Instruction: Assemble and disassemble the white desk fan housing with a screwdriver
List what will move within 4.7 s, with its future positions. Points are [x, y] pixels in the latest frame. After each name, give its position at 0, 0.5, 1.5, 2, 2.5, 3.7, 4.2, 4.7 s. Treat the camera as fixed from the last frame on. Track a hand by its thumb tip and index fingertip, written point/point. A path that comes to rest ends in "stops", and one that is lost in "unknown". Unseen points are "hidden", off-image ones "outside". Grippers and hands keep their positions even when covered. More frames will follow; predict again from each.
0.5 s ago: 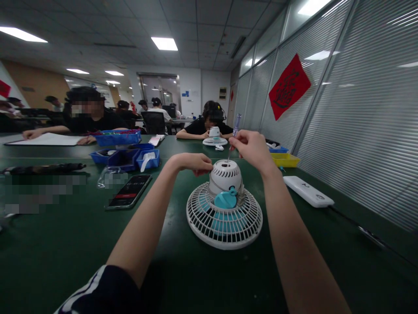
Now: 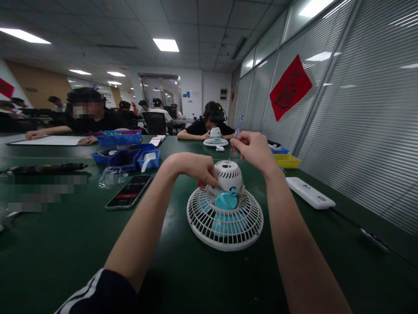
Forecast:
teal round fan cap: [226, 201] [226, 202] [223, 202] [222, 200] [222, 199] [211, 195] [214, 197] [215, 198]
left hand: [217, 188]/[209, 195] [220, 198]/[223, 201] [221, 199]/[219, 204] [214, 194]/[210, 198] [221, 201]/[212, 203] [209, 189]/[210, 193] [209, 189]/[210, 192] [210, 195]/[209, 195]

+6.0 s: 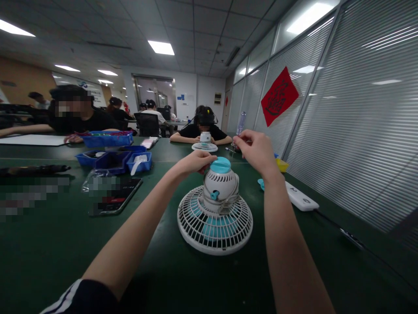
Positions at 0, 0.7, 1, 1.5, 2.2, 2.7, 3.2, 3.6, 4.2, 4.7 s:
purple-handled screwdriver: [239, 131] [236, 133] [238, 133] [239, 134] [242, 131] [229, 138] [246, 136] [234, 139] stops
left hand: [217, 158]/[210, 165] [224, 167]/[223, 168] [223, 168]/[223, 169] [223, 167]/[221, 169] [214, 163]/[205, 170] [211, 165]/[212, 170] unknown
right hand: [234, 138]/[235, 146] [232, 139]/[234, 148] [232, 140]/[234, 148] [234, 141]/[235, 148] [234, 139]/[234, 145] [224, 148]/[222, 153] [236, 143]/[234, 149] [227, 148]/[226, 154] stops

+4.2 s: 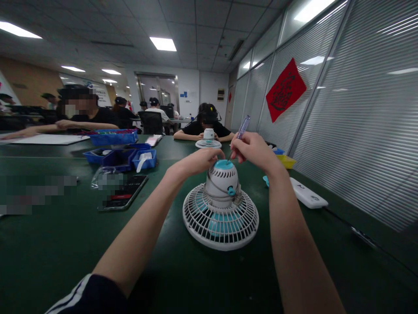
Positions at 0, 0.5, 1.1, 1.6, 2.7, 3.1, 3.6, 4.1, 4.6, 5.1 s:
purple-handled screwdriver: [240, 135] [240, 137] [243, 136] [245, 136] [250, 136] stops
left hand: [215, 161]/[223, 161] [215, 160]/[217, 162] [221, 166]/[217, 166] [221, 166]/[217, 166] [231, 165]/[232, 165] [232, 166]/[233, 167] [232, 165]/[230, 166] [231, 163]/[227, 165] [216, 160]/[225, 164] [216, 164]/[226, 163]
right hand: [233, 145]/[232, 150] [234, 145]/[233, 150] [236, 145]/[234, 150] [238, 145]/[236, 151] [244, 145]/[244, 152] stops

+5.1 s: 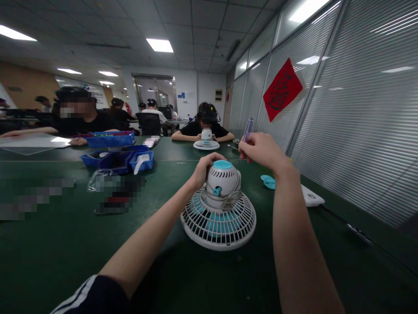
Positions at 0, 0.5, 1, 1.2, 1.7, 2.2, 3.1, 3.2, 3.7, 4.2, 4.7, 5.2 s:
purple-handled screwdriver: [246, 137] [245, 138] [245, 135] [245, 133] [241, 132] [238, 134] [238, 134] [238, 134] [236, 136] [233, 144] [235, 261] [226, 241]
left hand: [213, 164]/[224, 163] [215, 161]/[226, 165] [214, 162]/[225, 164] [214, 162]/[225, 164] [215, 161]/[225, 164] [218, 161]/[226, 163] [220, 165]/[220, 164] [220, 165]/[220, 165] [220, 164]/[222, 164] [220, 163]/[223, 165] [192, 161]/[197, 163] [183, 173]/[187, 173]
right hand: [241, 147]/[240, 153] [240, 147]/[239, 154] [240, 145]/[240, 152] [238, 143]/[237, 150] [238, 143]/[237, 151] [234, 142]/[231, 151] [232, 143]/[231, 151] [233, 144]/[231, 151] [232, 145]/[229, 152] [226, 151]/[226, 158] [223, 244]/[214, 245] [211, 234]/[211, 229]

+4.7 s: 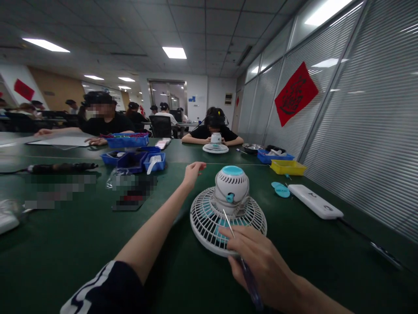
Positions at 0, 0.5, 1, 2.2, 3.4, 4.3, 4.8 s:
purple-handled screwdriver: [246, 269] [235, 247] [233, 195] [229, 196] [234, 188] [256, 176] [255, 178]
white desk fan: [229, 212] [228, 206] [220, 142] stops
teal round fan cap: [233, 170] [232, 167] [233, 138] [233, 138] [233, 138] hidden hidden
left hand: [202, 165]/[207, 166] [192, 175]/[197, 176] [192, 175]/[197, 177] [194, 177]/[198, 178] [196, 170]/[199, 169] [208, 176]/[201, 184] [207, 175]/[199, 182]
right hand: [233, 250]/[224, 250] [220, 238]/[220, 233] [232, 195]/[229, 196] [231, 196]/[226, 192] [231, 187]/[233, 191] [242, 173]/[247, 182] unknown

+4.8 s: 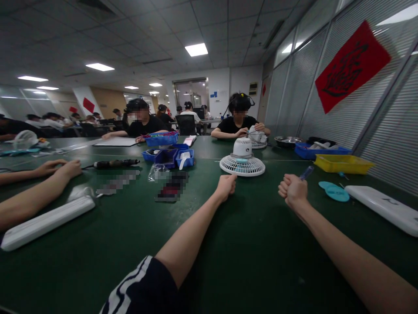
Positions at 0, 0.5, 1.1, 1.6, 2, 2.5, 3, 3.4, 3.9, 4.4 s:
purple-handled screwdriver: [300, 179] [298, 182] [295, 182] [293, 182] [291, 184] [293, 184] [285, 187] [297, 195] [301, 199] [299, 199]
left hand: [239, 173]/[232, 180] [245, 175]/[235, 183] [236, 177]/[228, 182] [236, 175]/[228, 182] [236, 174]/[228, 182] [236, 174]/[228, 182] [236, 174]/[229, 183] [238, 175]/[230, 183] [237, 177]/[233, 185] [231, 169]/[229, 171]

